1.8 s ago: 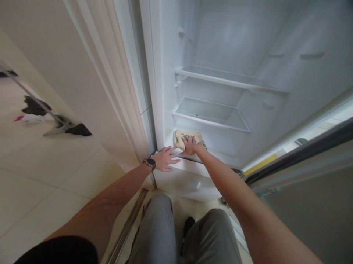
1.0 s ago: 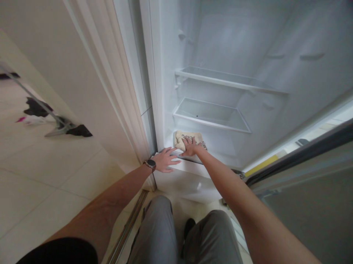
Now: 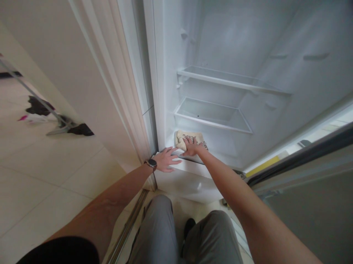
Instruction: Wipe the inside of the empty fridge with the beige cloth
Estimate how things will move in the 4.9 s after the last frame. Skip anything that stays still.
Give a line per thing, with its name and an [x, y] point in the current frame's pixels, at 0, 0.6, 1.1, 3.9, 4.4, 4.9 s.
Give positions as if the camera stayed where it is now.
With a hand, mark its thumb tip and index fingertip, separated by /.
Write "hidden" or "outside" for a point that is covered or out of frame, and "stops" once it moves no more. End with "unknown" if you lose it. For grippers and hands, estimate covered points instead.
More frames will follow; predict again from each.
beige printed cloth: [191, 141] [191, 141] [190, 141] [202, 130] [206, 141] [210, 147]
right hand: [180, 156]/[182, 138] [180, 156]/[182, 138] [180, 156]/[182, 138] [195, 131]/[199, 128] [196, 146]/[200, 140] [199, 154]/[205, 146]

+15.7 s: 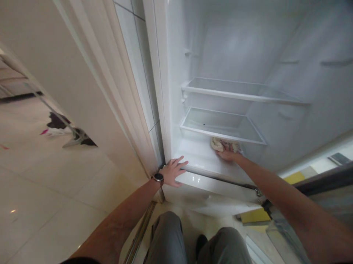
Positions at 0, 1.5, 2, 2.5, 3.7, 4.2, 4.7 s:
beige printed cloth: [226, 146] [216, 159] hidden hidden [192, 154] stops
left hand: [181, 185]/[185, 172] [182, 183]/[187, 174] [181, 183]/[188, 172] [182, 185]/[186, 172] [181, 183]/[186, 171] [181, 183]/[185, 171] [192, 184]/[196, 181]
right hand: [216, 151]/[220, 144] [209, 172]/[211, 159] unknown

